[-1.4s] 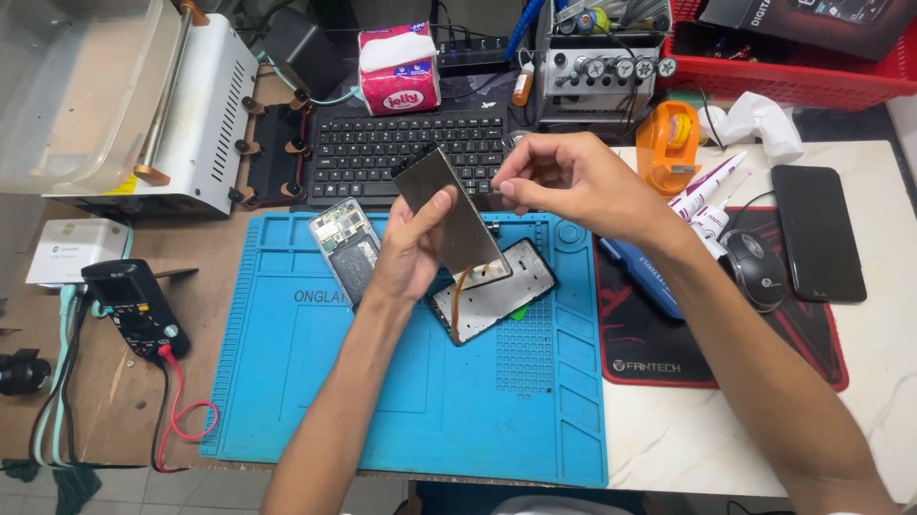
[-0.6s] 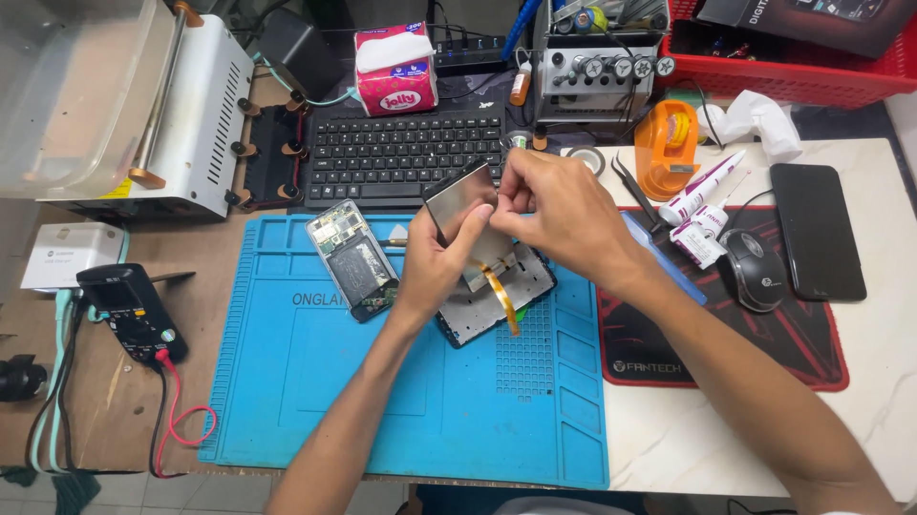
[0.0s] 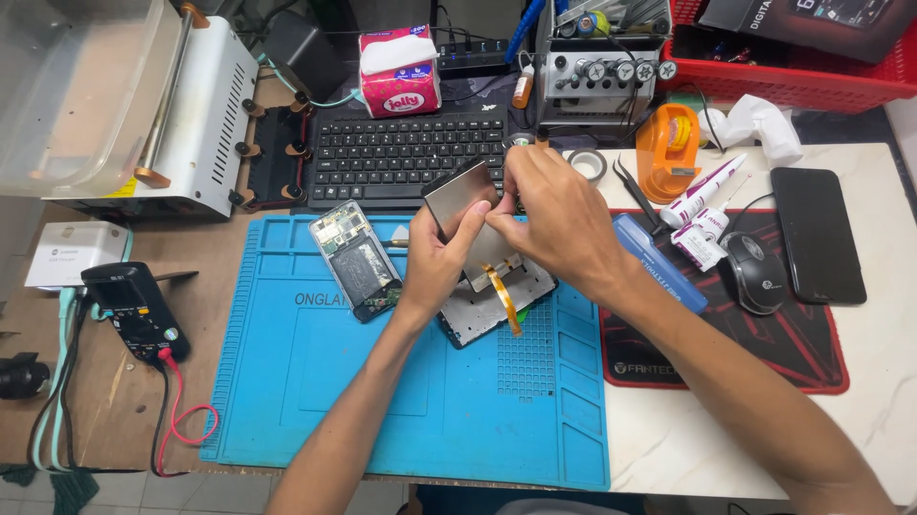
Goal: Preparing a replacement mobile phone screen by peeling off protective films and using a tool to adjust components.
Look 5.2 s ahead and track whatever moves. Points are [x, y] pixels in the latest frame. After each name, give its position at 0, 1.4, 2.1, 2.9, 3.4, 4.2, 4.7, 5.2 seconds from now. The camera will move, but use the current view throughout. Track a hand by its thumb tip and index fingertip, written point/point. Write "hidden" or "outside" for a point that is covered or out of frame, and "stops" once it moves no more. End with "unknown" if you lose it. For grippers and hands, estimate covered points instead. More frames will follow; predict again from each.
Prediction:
phone screen with orange flex cable: [473, 226] [462, 231] [470, 230] [455, 233] [467, 236] [470, 243] [476, 260] [477, 253]
left hand: [486, 203]/[491, 191] [477, 206]/[476, 197] [487, 205]/[485, 197] [460, 208]/[450, 192] [483, 213]/[480, 200] [482, 220]/[484, 202] [490, 234]/[490, 234] [493, 223]/[495, 224]
right hand: [512, 198]/[511, 195] [495, 209]/[500, 208] [505, 206]/[510, 203] [505, 209]/[494, 207] [500, 203]/[496, 204] [521, 177]/[527, 186] [511, 195]/[514, 202] [511, 177]/[518, 189]

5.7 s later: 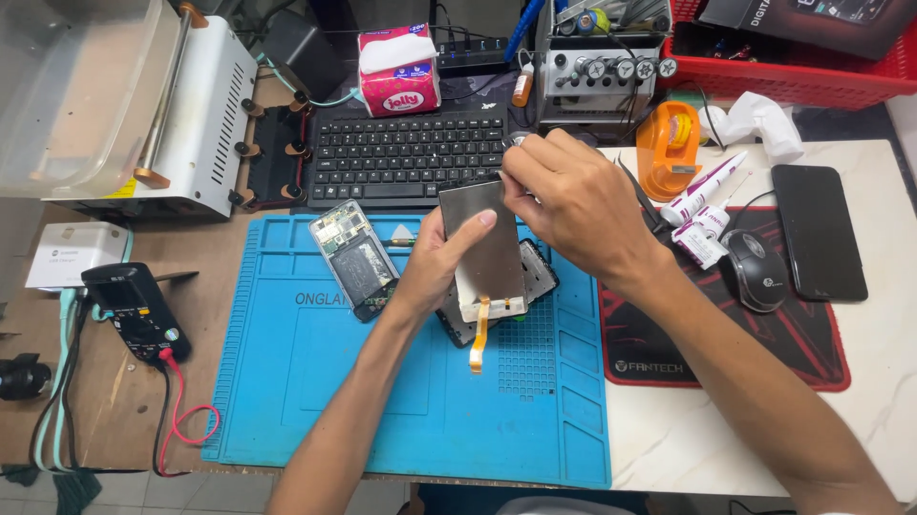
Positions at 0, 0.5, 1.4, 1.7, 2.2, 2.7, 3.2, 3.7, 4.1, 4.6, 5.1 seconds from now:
phone screen with orange flex cable: [481, 249] [479, 259] [484, 258] [483, 263] [487, 270] [490, 280] [488, 279] [487, 274] stops
left hand: [494, 214]/[498, 218] [491, 226]/[484, 236] [503, 230]/[512, 221] [514, 232]/[511, 241] [523, 244]/[514, 252] [513, 266]/[513, 269] [507, 262]/[507, 266] [514, 250]/[514, 256] [520, 246]/[514, 251] [510, 241]/[503, 245] [508, 249]/[508, 245]
right hand: [513, 169]/[515, 184] [536, 136]/[550, 150] [528, 197]/[532, 200] [528, 201]/[528, 204] [516, 195]/[518, 197] [514, 217]/[515, 221] [504, 215]/[498, 210] [509, 192]/[521, 192] [528, 187]/[550, 211] [549, 187]/[551, 185] [498, 223]/[485, 211]

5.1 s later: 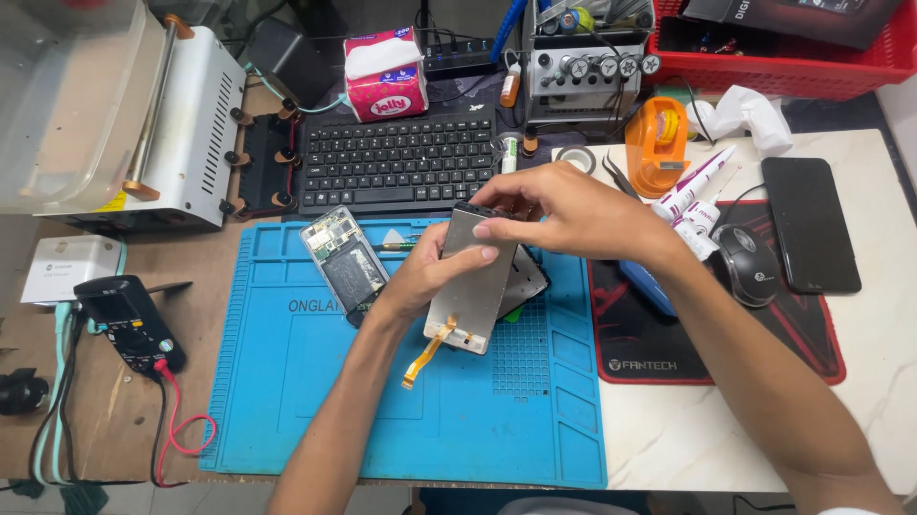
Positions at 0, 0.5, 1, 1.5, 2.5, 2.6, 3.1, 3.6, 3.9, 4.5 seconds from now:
phone screen with orange flex cable: [471, 278] [459, 140] [412, 159] [412, 160] [421, 174] [419, 173] [416, 176] [427, 178] [442, 187] [486, 212]
left hand: [497, 252]/[497, 248] [326, 193]/[425, 156] [433, 197]/[421, 171] [436, 199]/[421, 173] [451, 201]/[428, 176] [449, 202]/[427, 176] [443, 206]/[421, 180] [456, 216]/[433, 178] [471, 233]/[450, 194] [502, 261]/[494, 230]
right hand: [483, 226]/[471, 214] [525, 143]/[517, 115] [490, 173]/[483, 167] [496, 196]/[491, 196] [497, 191]/[502, 188] [499, 188]/[505, 184] [515, 188]/[538, 220] [515, 183]/[498, 175] [504, 186]/[494, 176] [511, 150]/[505, 146]

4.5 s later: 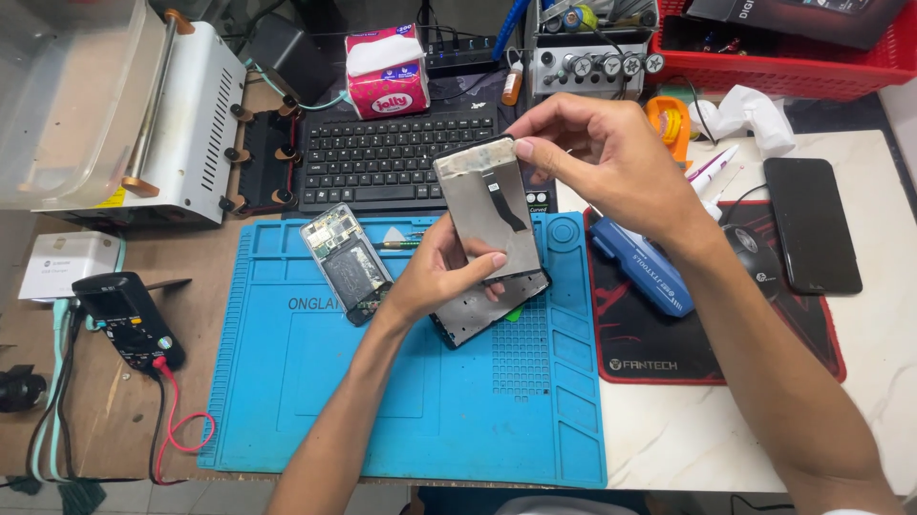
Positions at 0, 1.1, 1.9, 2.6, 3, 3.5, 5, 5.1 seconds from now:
phone screen with orange flex cable: [489, 210] [498, 230] [493, 238] [491, 231] [479, 225] [469, 222] [472, 216] [478, 217]
left hand: [504, 259]/[496, 228] [496, 281]/[505, 219] [480, 277]/[513, 216] [483, 280]/[505, 223] [477, 272]/[489, 195] [466, 270]/[475, 183] [475, 259]/[478, 207] [476, 264]/[483, 235]
right hand: [515, 148]/[509, 143] [523, 154]/[524, 156] [551, 190]/[545, 181] [529, 162]/[543, 162] [564, 139]/[563, 137] [538, 134]/[532, 132] [524, 175]/[529, 184] [521, 181]/[530, 184]

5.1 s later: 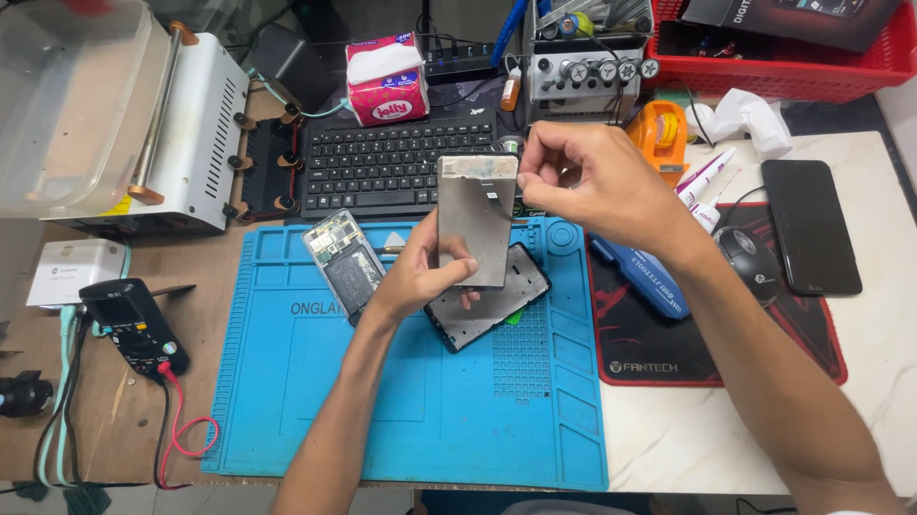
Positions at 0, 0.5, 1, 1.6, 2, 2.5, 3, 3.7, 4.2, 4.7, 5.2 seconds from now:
phone screen with orange flex cable: [476, 222] [483, 216] [484, 216] [450, 207] [443, 206] [447, 205] [429, 191] [416, 188] [412, 162] [405, 190] [412, 199]
blue rotary glue remover tool: [639, 272] [639, 272] [639, 272] [639, 272] [639, 272] [639, 272] [644, 269] [618, 275] [597, 208] [606, 241] [616, 242]
left hand: [474, 268]/[481, 239] [483, 263]/[492, 236] [486, 261]/[493, 232] [461, 258]/[455, 209] [447, 262]/[446, 201] [453, 251]/[452, 198] [441, 199]/[435, 192] [432, 193]/[427, 184] [442, 179]/[428, 160] [443, 203]/[427, 152] [455, 208]/[444, 160]
right hand: [516, 186]/[526, 188] [523, 182]/[533, 186] [529, 173]/[538, 177] [538, 166]/[505, 165] [512, 183]/[498, 180] [527, 207]/[536, 205] [592, 253]/[616, 218] [581, 259]/[559, 216] [602, 136]/[553, 154] [588, 246]/[585, 205] [583, 262]/[602, 207]

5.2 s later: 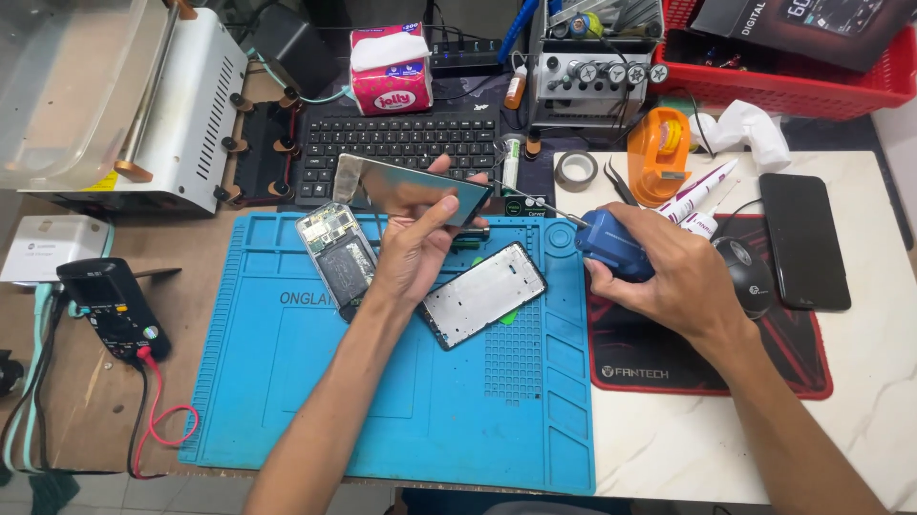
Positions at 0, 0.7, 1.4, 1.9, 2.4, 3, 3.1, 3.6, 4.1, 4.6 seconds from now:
phone screen with orange flex cable: [413, 192] [414, 203] [427, 209] [429, 208] [442, 205] [454, 212] [456, 213] [470, 217] [481, 223] [487, 228]
left hand: [456, 203]/[448, 154] [459, 210]/[454, 164] [473, 216]/[472, 175] [473, 218]/[472, 175] [481, 228]/[486, 187] [496, 235]/[493, 218] [503, 234]/[498, 224] [515, 243]/[512, 235] [529, 251]/[525, 240] [539, 254]/[538, 238]

